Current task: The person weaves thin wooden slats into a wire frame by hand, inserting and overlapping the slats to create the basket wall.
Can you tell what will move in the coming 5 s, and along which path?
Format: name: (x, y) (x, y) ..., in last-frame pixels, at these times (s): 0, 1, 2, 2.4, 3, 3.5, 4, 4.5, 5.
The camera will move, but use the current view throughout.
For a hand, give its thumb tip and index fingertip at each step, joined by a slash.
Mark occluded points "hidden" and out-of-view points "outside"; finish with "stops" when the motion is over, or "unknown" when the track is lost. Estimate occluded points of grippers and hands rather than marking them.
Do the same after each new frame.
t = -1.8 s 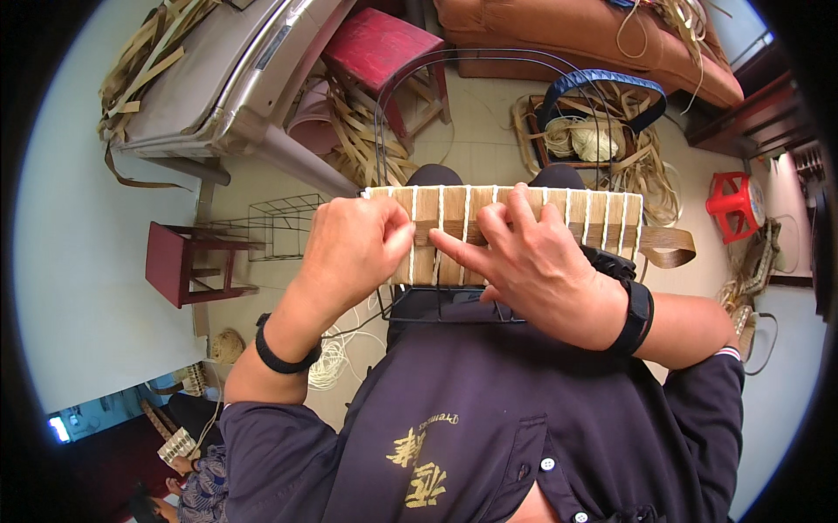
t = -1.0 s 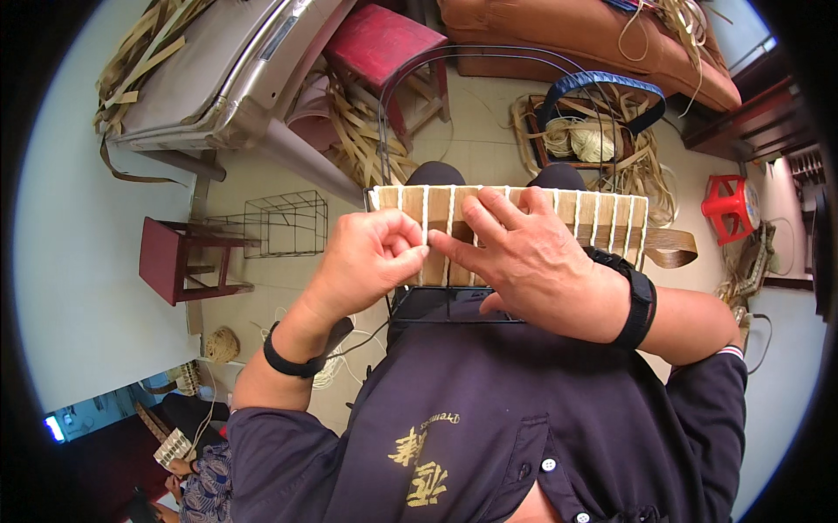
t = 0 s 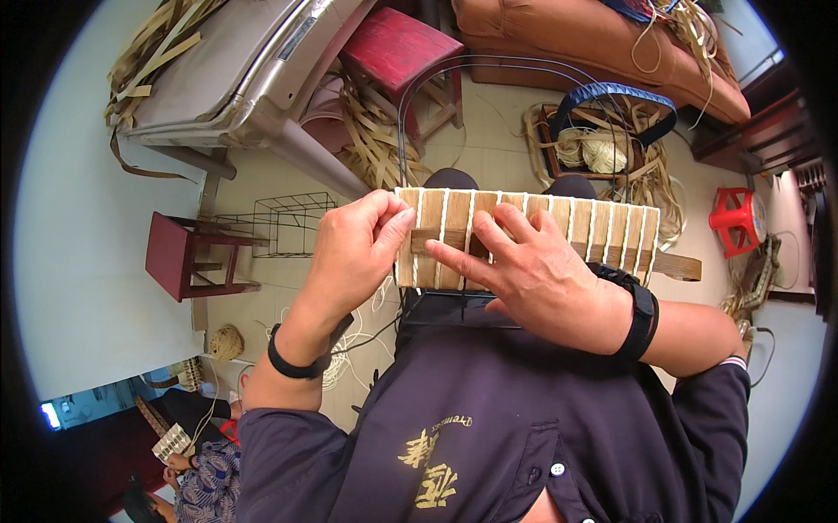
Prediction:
wire-frame woven basket: (524, 238) (516, 239) (531, 240) (519, 235) (519, 236) (520, 245) (517, 252) (535, 256) (536, 257)
thin dark brown slat: (537, 251) (530, 248) (538, 253) (526, 248) (528, 247) (526, 254) (508, 255) (476, 239) (476, 240)
left hand: (413, 227)/(404, 228) (412, 252)/(406, 232) (407, 242)/(396, 241) (401, 258)/(392, 259) (395, 251)/(398, 235) (391, 248)/(388, 243) (389, 241)/(381, 248) (288, 202)/(286, 212) (259, 231)/(314, 208)
right hand: (492, 296)/(441, 240) (486, 299)/(436, 231) (521, 307)/(489, 256) (475, 314)/(429, 264) (464, 301)/(428, 260) (488, 279)/(453, 214) (562, 217)/(544, 194) (553, 200)/(535, 202) (548, 202)/(531, 206)

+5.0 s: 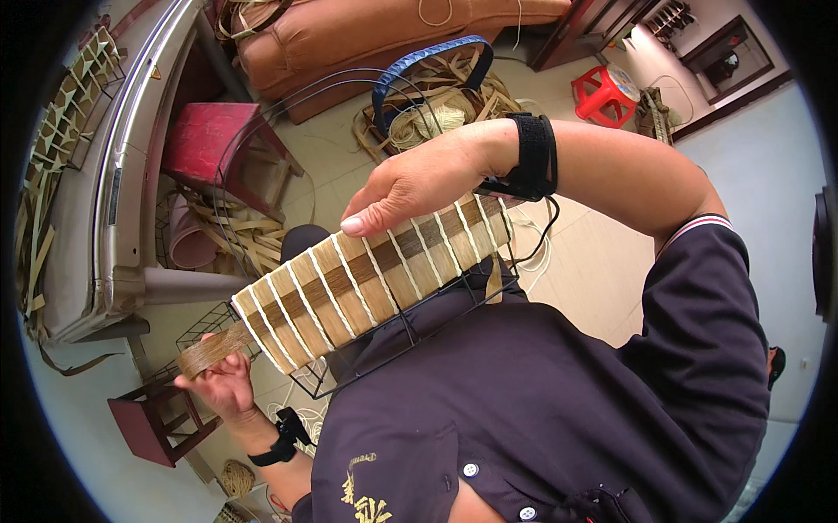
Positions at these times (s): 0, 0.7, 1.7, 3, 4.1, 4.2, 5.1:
wire-frame woven basket: (377, 281) (373, 280) (375, 280) (344, 258) (381, 263) (377, 264) (416, 248)
thin dark brown slat: (347, 280) (344, 276) (346, 288) (349, 246) (349, 246) (360, 267) (432, 223)
left hand: (178, 380)/(206, 334) (180, 420)/(184, 329) (186, 368)/(196, 351) (221, 249)/(232, 248) (328, 248)/(325, 219) (325, 259)/(311, 216) (424, 190)/(416, 201)
right hand: (343, 236)/(356, 234) (351, 226)/(357, 219) (355, 222)/(361, 224) (396, 151)/(376, 168) (406, 190)/(383, 173) (383, 227)/(363, 208) (456, 196)/(450, 193)

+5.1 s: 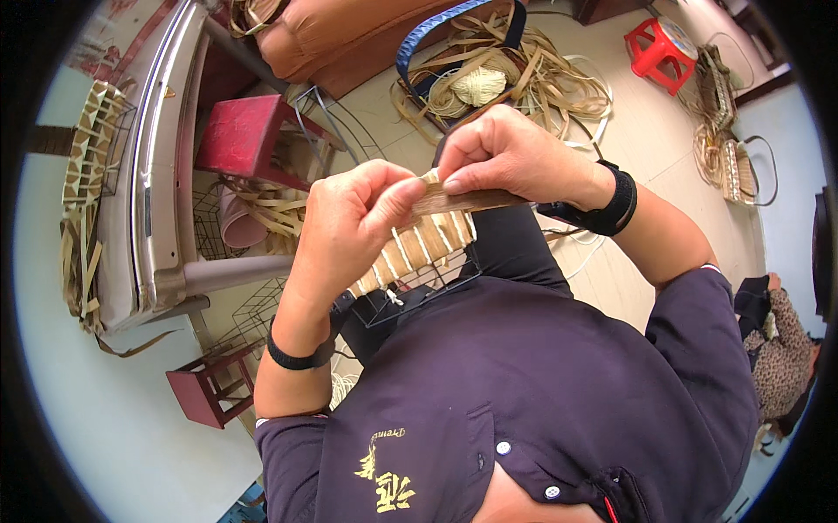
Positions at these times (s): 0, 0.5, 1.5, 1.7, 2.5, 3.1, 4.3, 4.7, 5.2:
wire-frame woven basket: (406, 248) (403, 237) (397, 239) (395, 236) (393, 232) (392, 234) stops
thin dark brown slat: (465, 199) (464, 213) (454, 214) (451, 213) (447, 220) (445, 221) (465, 209) (483, 197) (485, 201)
left hand: (410, 185)/(407, 196) (431, 221)/(427, 166) (413, 218)/(414, 192) (416, 217)/(423, 194) (404, 218)/(397, 198) (410, 242)/(393, 224) (391, 222)/(384, 223) (394, 221)/(384, 225) (401, 226)/(390, 227)
right hand: (450, 188)/(445, 184) (474, 195)/(473, 190) (457, 198)/(457, 192) (451, 198)/(456, 191) (466, 199)/(474, 189) (466, 199)/(472, 191) (443, 244)/(437, 238) (430, 250)/(427, 243) (443, 250)/(430, 241)

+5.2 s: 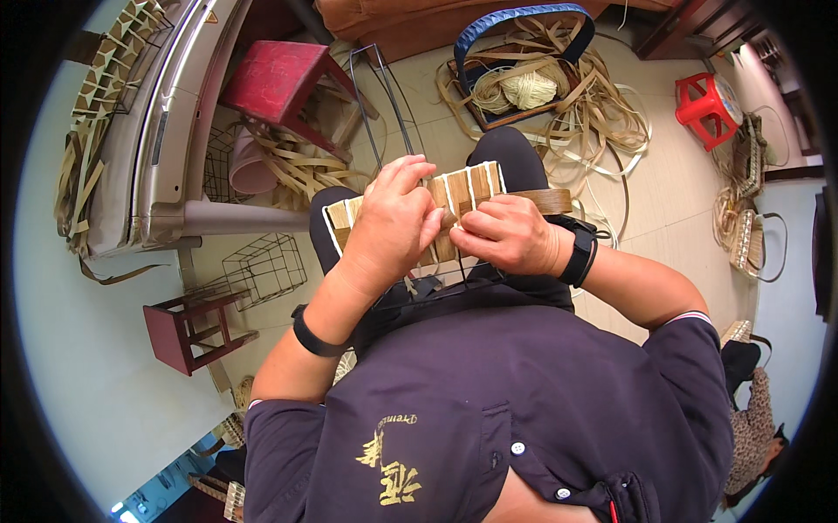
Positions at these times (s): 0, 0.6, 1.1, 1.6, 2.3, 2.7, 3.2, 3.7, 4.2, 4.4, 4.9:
thin dark brown slat: (511, 205) (512, 203) (515, 201) (516, 203) (515, 203) (500, 206) (493, 208) (494, 210) (497, 209) (494, 215) (482, 214)
left hand: (434, 212)/(423, 210) (430, 208)/(418, 211) (433, 209)/(428, 206) (435, 208)/(429, 202) (437, 212)/(432, 205) (437, 206)/(429, 204) (436, 206)/(430, 201) (436, 222)/(434, 202) (441, 235)/(437, 201) stops
right hand: (472, 248)/(462, 236) (474, 249)/(459, 233) (472, 248)/(459, 233) (473, 249)/(459, 234) (467, 251)/(459, 235) (524, 188)/(532, 176) (512, 201)/(520, 205) (507, 202)/(519, 212) (510, 203)/(523, 215) (508, 211)/(518, 217) (489, 230)/(464, 216)

